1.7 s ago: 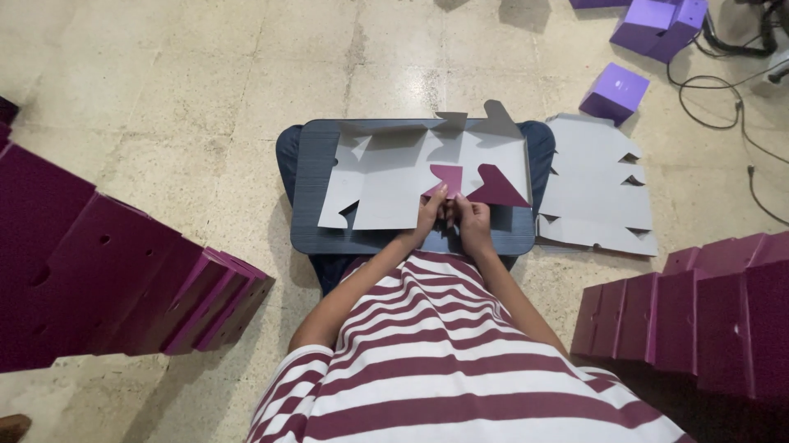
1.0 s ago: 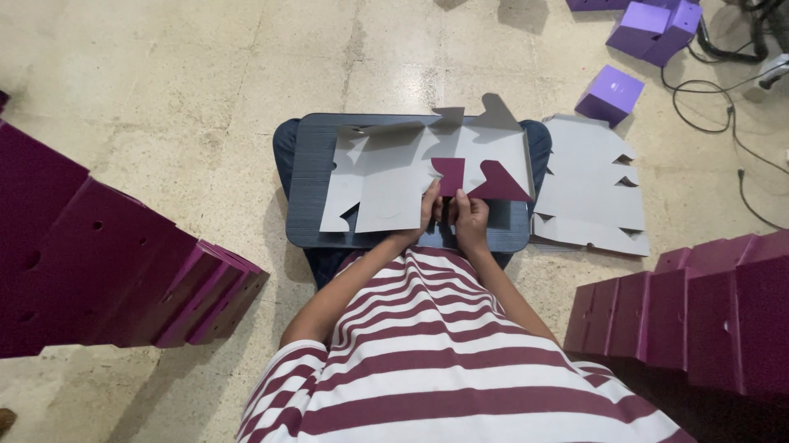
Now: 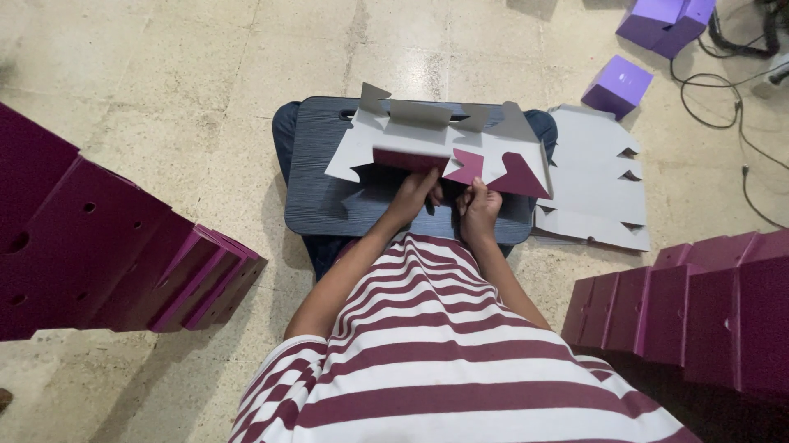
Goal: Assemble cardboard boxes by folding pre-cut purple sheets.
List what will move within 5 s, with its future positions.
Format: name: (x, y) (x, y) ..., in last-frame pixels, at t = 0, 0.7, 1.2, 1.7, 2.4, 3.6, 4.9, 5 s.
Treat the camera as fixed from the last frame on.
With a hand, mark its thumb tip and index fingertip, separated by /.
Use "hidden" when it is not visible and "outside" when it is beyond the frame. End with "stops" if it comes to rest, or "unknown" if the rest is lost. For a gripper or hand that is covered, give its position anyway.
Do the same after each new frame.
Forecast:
magenta cardboard box blank with grey inside: (438, 145) (431, 140) (438, 140) (436, 147) (446, 145) (458, 144) (471, 143) (474, 142)
left hand: (438, 170)/(443, 194) (426, 164)/(431, 185) (428, 170)/(430, 194) (432, 174)/(432, 200) (431, 167)/(429, 195) (419, 159)/(430, 184) (429, 163)/(438, 183) (417, 159)/(438, 182)
right hand: (475, 176)/(467, 193) (439, 186)/(437, 191) (432, 176)/(427, 198) (439, 176)/(440, 204) (438, 172)/(433, 198) (449, 166)/(439, 186) (460, 168)/(450, 180) (462, 166)/(447, 184)

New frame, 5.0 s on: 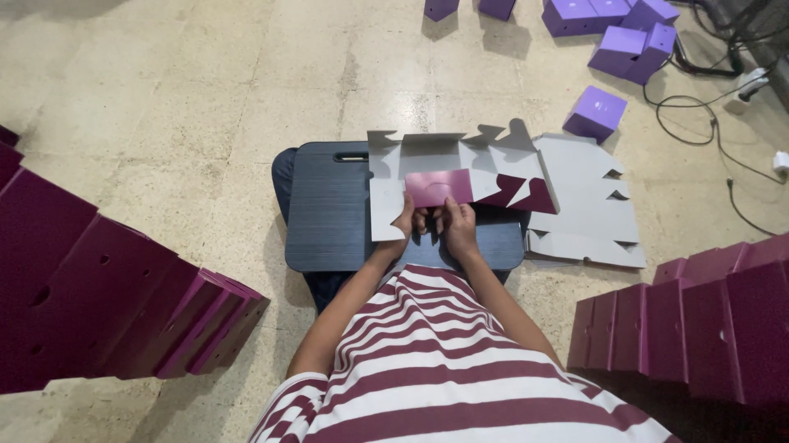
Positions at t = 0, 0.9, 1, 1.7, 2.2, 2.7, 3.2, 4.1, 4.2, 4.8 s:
left hand: (405, 192)/(427, 212) (404, 190)/(426, 212) (423, 196)/(432, 215) (406, 195)/(412, 209) (395, 190)/(407, 210) (395, 191)/(404, 213) (384, 191)/(394, 207) (377, 191)/(386, 206) (376, 191)/(386, 206) (325, 201)/(335, 207)
right hand: (447, 196)/(435, 214) (456, 196)/(439, 211) (457, 194)/(440, 209) (456, 194)/(442, 208) (454, 194)/(439, 209) (458, 194)/(442, 208) (462, 193)/(445, 206) (463, 192)/(446, 205) (462, 191)/(446, 205) (459, 189)/(460, 217)

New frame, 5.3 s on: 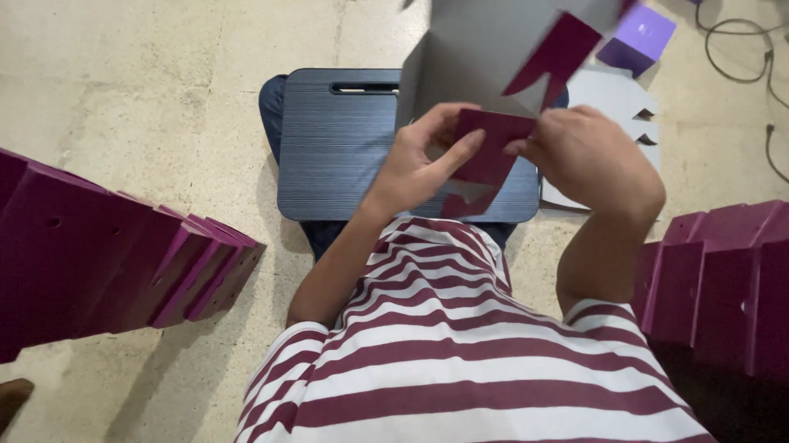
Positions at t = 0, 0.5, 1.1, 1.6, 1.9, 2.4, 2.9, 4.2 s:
magenta cardboard box blank with grey inside: (499, 86) (489, 131) (447, 125) (446, 123) (434, 120) (433, 121) (436, 126) (415, 136)
left hand: (478, 140)/(481, 115) (439, 115)/(438, 96) (435, 135)/(436, 128) (437, 139)/(434, 144) (436, 123)/(427, 137) (443, 131)/(436, 136) (462, 144)/(454, 146) (449, 83)/(465, 89)
right hand: (505, 145)/(525, 147) (668, 149)/(639, 146) (561, 125)/(564, 141) (582, 133)/(571, 147) (531, 151)/(525, 162) (497, 145)/(487, 159) (486, 143)/(478, 156) (503, 172)/(516, 131)

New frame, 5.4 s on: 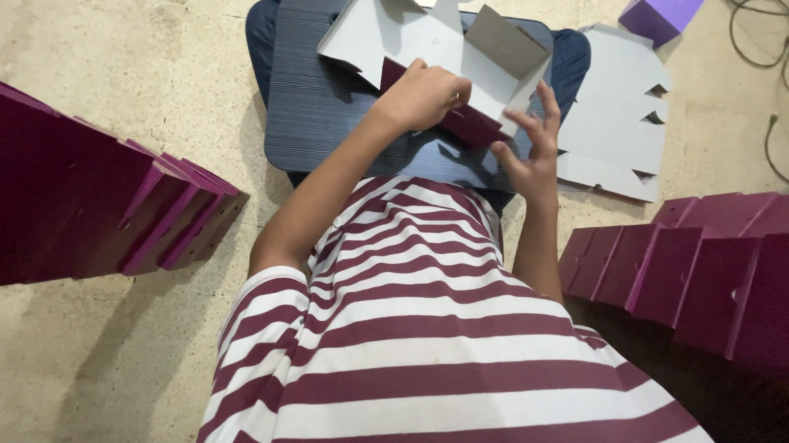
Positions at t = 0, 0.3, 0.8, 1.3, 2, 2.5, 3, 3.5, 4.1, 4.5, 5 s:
magenta cardboard box blank with grey inside: (438, 59) (419, 80) (421, 113) (410, 110) (397, 104) (401, 103) (398, 106) (395, 112) (415, 86) (457, 49) (566, 79)
left hand: (455, 98)/(458, 107) (478, 98)/(481, 101) (471, 94)/(479, 105) (488, 105)/(492, 103) (443, 167)/(455, 164) (445, 168)/(459, 160) (448, 172)/(460, 156) (443, 184)/(451, 174) (520, 266)/(523, 257) (502, 208)/(501, 160) (438, 71)/(438, 33)
right hand: (493, 141)/(503, 115) (522, 112)/(523, 100) (542, 104)/(545, 92) (511, 121)/(508, 106) (498, 69)/(488, 47) (449, 82)/(456, 41) (433, 78)/(441, 36) (380, 138)/(375, 117) (428, 68)/(420, 55) (625, 11)/(603, 13) (587, 113)/(613, 87)

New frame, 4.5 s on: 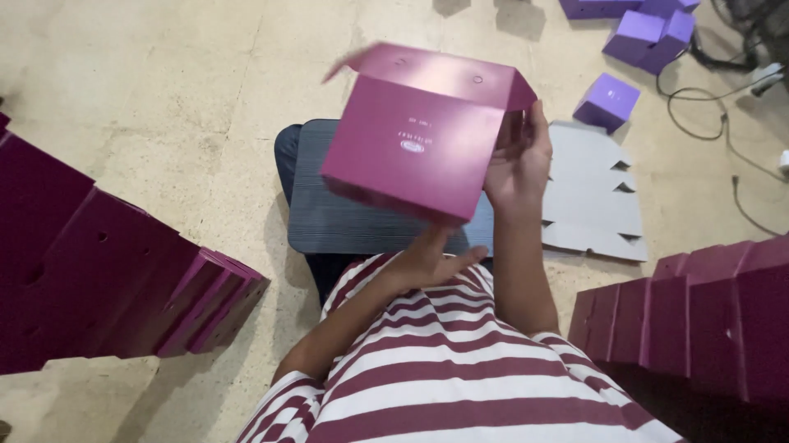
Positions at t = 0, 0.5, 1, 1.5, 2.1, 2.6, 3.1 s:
magenta cardboard box blank with grey inside: (422, 138) (503, 150) (473, 188) (473, 181) (466, 175) (458, 164) (457, 166)
left hand: (477, 257)/(471, 217) (407, 152)/(405, 129) (401, 176)/(403, 169) (390, 175)/(394, 166) (391, 179)/(392, 162) (408, 181)/(409, 158) (411, 184)/(417, 168)
right hand: (535, 103)/(521, 105) (524, 172)/(540, 152) (512, 195)/(516, 178) (527, 181)/(504, 189) (491, 198)/(487, 201) (484, 182)/(476, 194) (484, 180)/(479, 196)

